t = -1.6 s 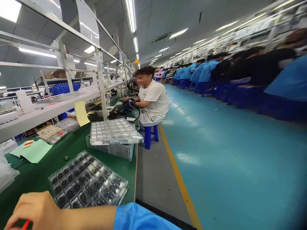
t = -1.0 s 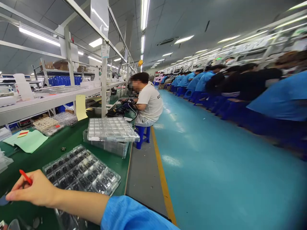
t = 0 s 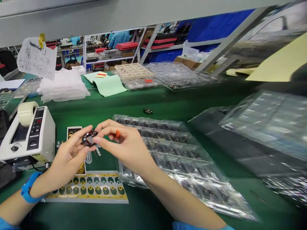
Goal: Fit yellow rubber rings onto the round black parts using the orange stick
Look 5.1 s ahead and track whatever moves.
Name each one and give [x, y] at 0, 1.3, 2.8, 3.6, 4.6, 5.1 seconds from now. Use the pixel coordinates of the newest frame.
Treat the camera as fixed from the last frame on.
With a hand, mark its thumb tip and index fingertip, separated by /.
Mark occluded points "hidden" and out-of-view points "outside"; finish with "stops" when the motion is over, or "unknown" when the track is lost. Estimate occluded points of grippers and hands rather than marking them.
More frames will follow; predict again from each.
orange stick: [118, 134] [100, 136] [103, 156] [118, 168] [114, 133] [115, 146]
round black part: [90, 139] [86, 139] [85, 140] [80, 149] [82, 135] [90, 133]
left hand: [89, 146]/[92, 127] [90, 141]/[92, 137] [87, 144]/[90, 136] [89, 149]/[82, 148] [83, 137]/[86, 137] [57, 171]/[58, 163]
right hand: [94, 137]/[97, 144] [92, 135]/[95, 143] [92, 139]/[90, 141] [93, 147]/[92, 151] [89, 132]/[96, 148] [90, 145]/[98, 149]

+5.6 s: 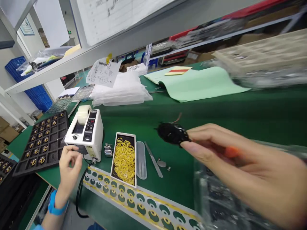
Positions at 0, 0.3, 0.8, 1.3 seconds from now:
orange stick: [211, 151] [220, 143] [194, 142] [194, 145]
round black part: [164, 135] [170, 133] [158, 145] [158, 147]
left hand: [82, 151]/[81, 157] [98, 142]/[96, 150] [149, 143]/[144, 156] [149, 143]/[142, 156]

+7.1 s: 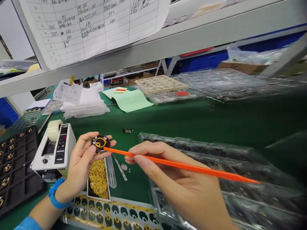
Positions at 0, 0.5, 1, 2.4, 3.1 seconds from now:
orange stick: [180, 165] [138, 183] [155, 169] [126, 174] [136, 153]
round black part: [100, 144] [98, 143] [100, 144] [107, 150] [109, 148]
yellow ring: [100, 144] [98, 142] [100, 144] [107, 150] [108, 149]
left hand: [96, 144]/[100, 136] [92, 143]/[97, 135] [97, 144]/[98, 135] [114, 152]/[110, 144] [111, 155]/[110, 142]
right hand: [136, 154]/[129, 158] [129, 177]/[108, 176] [126, 152]/[119, 153] [120, 153]/[114, 154] [115, 155]/[118, 159]

